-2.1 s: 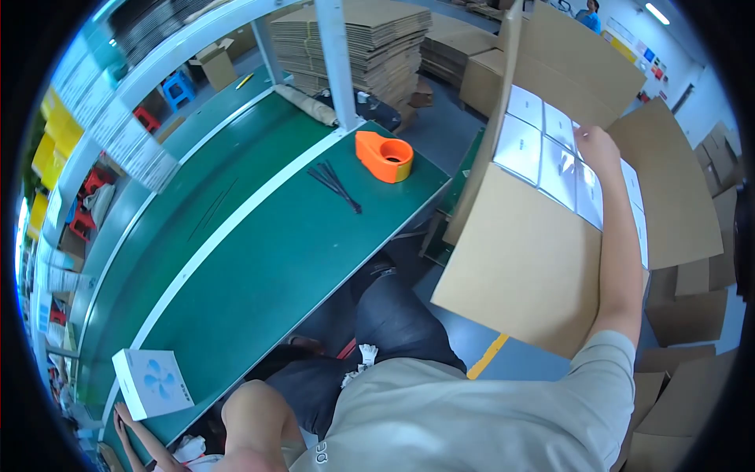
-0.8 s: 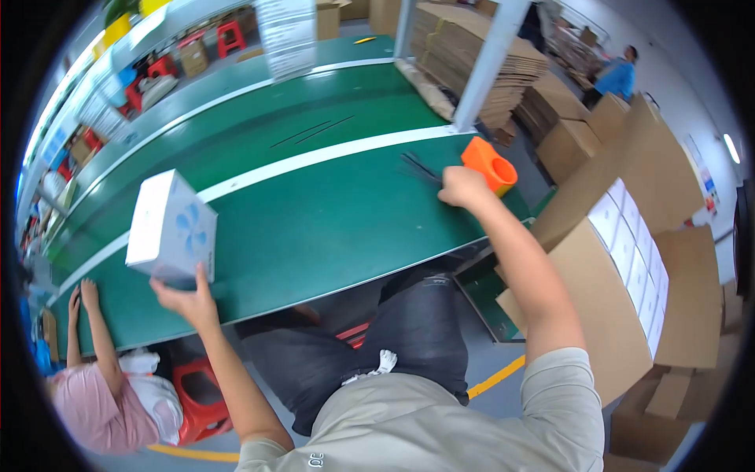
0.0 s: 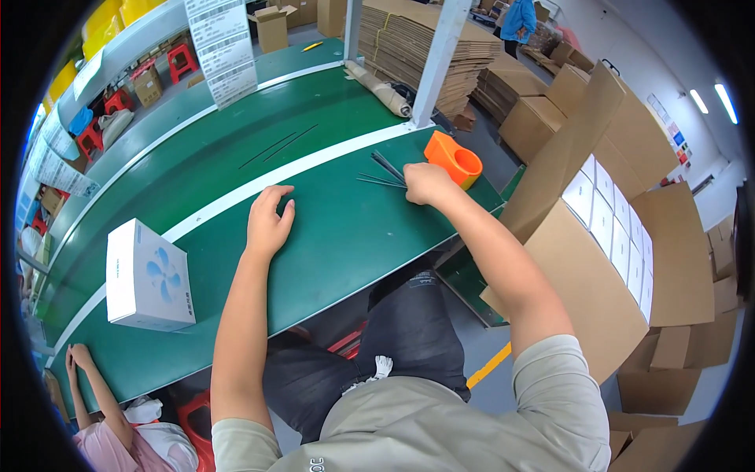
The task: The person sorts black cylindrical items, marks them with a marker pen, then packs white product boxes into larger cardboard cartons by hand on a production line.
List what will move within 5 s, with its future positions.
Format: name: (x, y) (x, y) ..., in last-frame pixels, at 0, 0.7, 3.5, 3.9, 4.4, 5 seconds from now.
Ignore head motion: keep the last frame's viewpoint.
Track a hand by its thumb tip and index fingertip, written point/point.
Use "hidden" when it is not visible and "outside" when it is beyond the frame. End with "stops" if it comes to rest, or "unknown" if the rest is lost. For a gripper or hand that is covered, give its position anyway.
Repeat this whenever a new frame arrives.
bundle of thin black sticks: (395, 175) (393, 156) (261, 174) (250, 194) (228, 186) (233, 192)
single thin black stick: (268, 150) (268, 150) (268, 150) (268, 150) (268, 150) (328, 128)
left hand: (289, 202)/(288, 188) (277, 196)/(277, 185) (244, 185)/(235, 168) (262, 197)/(251, 178) (234, 184)/(235, 175) (226, 183)/(236, 180)
right hand: (414, 191)/(414, 185) (402, 163)/(407, 165) (253, 187)/(261, 204) (247, 209)/(240, 206) (251, 201)/(246, 206) (317, 139)/(314, 134)

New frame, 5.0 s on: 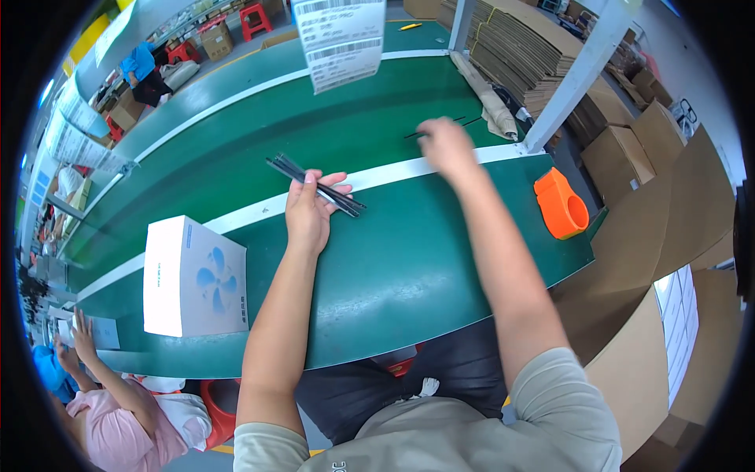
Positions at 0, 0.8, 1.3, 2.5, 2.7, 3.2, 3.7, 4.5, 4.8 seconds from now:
bundle of thin black sticks: (315, 186) (323, 183) (331, 176) (407, 182) (378, 202) (397, 188) (381, 196) (424, 166) (454, 155)
single thin black stick: (433, 127) (434, 125) (309, 171) hidden hidden hidden hidden hidden hidden
single thin black stick: (465, 124) (429, 126) (189, 240) hidden hidden hidden hidden hidden hidden
left hand: (308, 174)/(321, 172) (316, 171)/(329, 169) (332, 178)/(343, 171) (346, 205)/(364, 187) (324, 190)/(348, 178) (330, 186)/(358, 184) (332, 187)/(359, 186) (329, 180)/(358, 181) (313, 179)/(341, 182)
right hand: (423, 141)/(419, 133) (459, 129)/(457, 125) (342, 183)/(345, 178) (391, 166)/(386, 191) (354, 184)/(361, 196) (360, 182)/(380, 204) (349, 186)/(367, 207) (401, 149)/(413, 172) (439, 145)/(447, 171)

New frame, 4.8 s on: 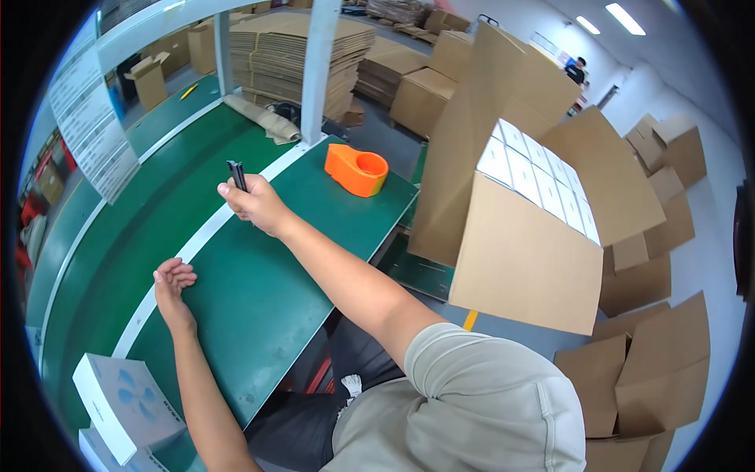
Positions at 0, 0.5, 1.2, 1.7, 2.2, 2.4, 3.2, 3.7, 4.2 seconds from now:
bundle of thin black sticks: (241, 185) (284, 174) (305, 166) (316, 251) stops
white fan product box: (127, 404) (127, 404) (127, 404) (127, 404) (127, 404) (127, 404) (127, 404) (127, 404) (138, 378)
white fan product box: (108, 455) (108, 455) (108, 455) (108, 455) (108, 455) (108, 455) (108, 455) (111, 431) (116, 419)
left hand: (156, 269)/(179, 259) (160, 268)/(183, 260) (165, 265)/(194, 257) (168, 262)/(196, 255) (167, 262)/(196, 255) (169, 262)/(197, 255) outside (146, 441)/(131, 461) (159, 439)/(139, 453)
right hand: (224, 185)/(241, 201) (262, 179)/(279, 196) (291, 156)/(294, 172) (305, 138)/(332, 100) (309, 144)/(311, 124) (328, 174)/(326, 160) (373, 191)/(366, 187) (370, 192)/(363, 189) (328, 214)/(325, 205)

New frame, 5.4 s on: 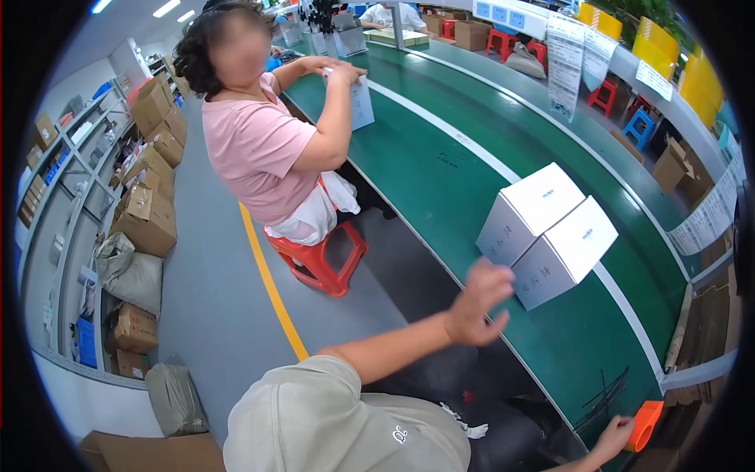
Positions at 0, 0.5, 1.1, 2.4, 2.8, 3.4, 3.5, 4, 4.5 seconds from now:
bundle of thin black sticks: (603, 400) (603, 400) (608, 401) (631, 403) (631, 403) (631, 403) (631, 403) (603, 400) (598, 377)
white fan product box: (527, 215) (527, 215) (527, 215) (527, 215) (527, 215) (536, 223) (534, 225) (551, 243) (551, 243)
white fan product box: (353, 100) (353, 100) (353, 100) (353, 100) (466, 155) (478, 169) (479, 171) (509, 209) (516, 208)
left hand: (504, 315)/(508, 289) (562, 416)/(589, 387) (568, 429)/(598, 404) (477, 251)/(461, 208) (474, 215)/(463, 186) (462, 226)/(458, 199) (459, 225)/(455, 200) (472, 228)/(474, 214) (429, 204)/(435, 195)
right hand: (621, 416)/(623, 419) (601, 424)/(602, 428) (591, 423)/(589, 426) (593, 453)/(599, 428) outside outside outside/(474, 434) (593, 406)/(615, 397) (586, 408)/(597, 387)

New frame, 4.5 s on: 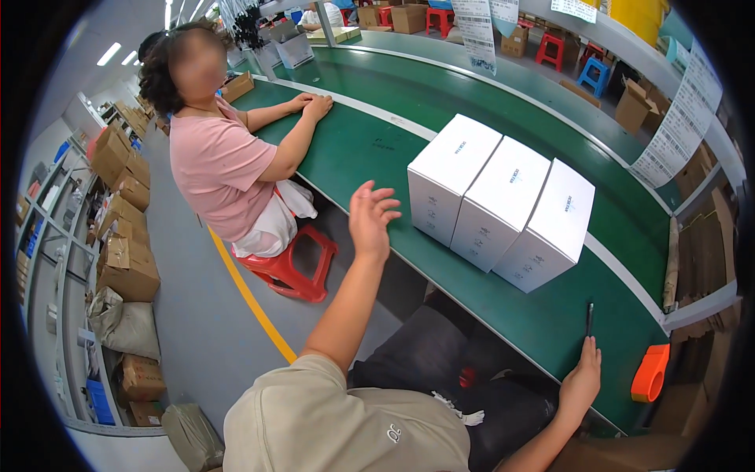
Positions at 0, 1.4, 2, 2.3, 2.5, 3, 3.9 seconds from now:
bundle of thin black sticks: (589, 332) (550, 371) (550, 373) (550, 377) (555, 375) (625, 344) (630, 278)
left hand: (366, 191)/(373, 181) (538, 375)/(549, 366) (536, 375)/(545, 369) (538, 376)/(547, 370) (541, 374)/(551, 370) (618, 344)/(641, 313) (625, 280)/(628, 271)
right hand: (584, 366)/(591, 341) (553, 384)/(557, 370) (557, 386)/(561, 369) (559, 385)/(563, 373) (563, 384)/(567, 373) (612, 349)/(612, 344) (610, 271)/(605, 270)

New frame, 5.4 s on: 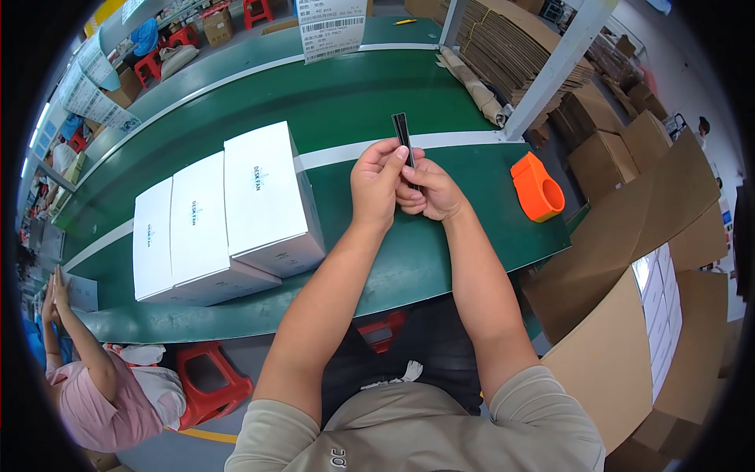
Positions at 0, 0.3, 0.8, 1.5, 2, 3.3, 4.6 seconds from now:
left hand: (400, 147)/(406, 142) (398, 144)/(400, 140) (390, 142)/(396, 138) (387, 141)/(392, 142) (390, 139)/(397, 138) stops
right hand: (402, 165)/(408, 187) (405, 159)/(408, 181) (400, 158)/(399, 177) (399, 158)/(392, 174) (411, 152)/(399, 163) (400, 154)/(389, 169) (398, 158)/(396, 178)

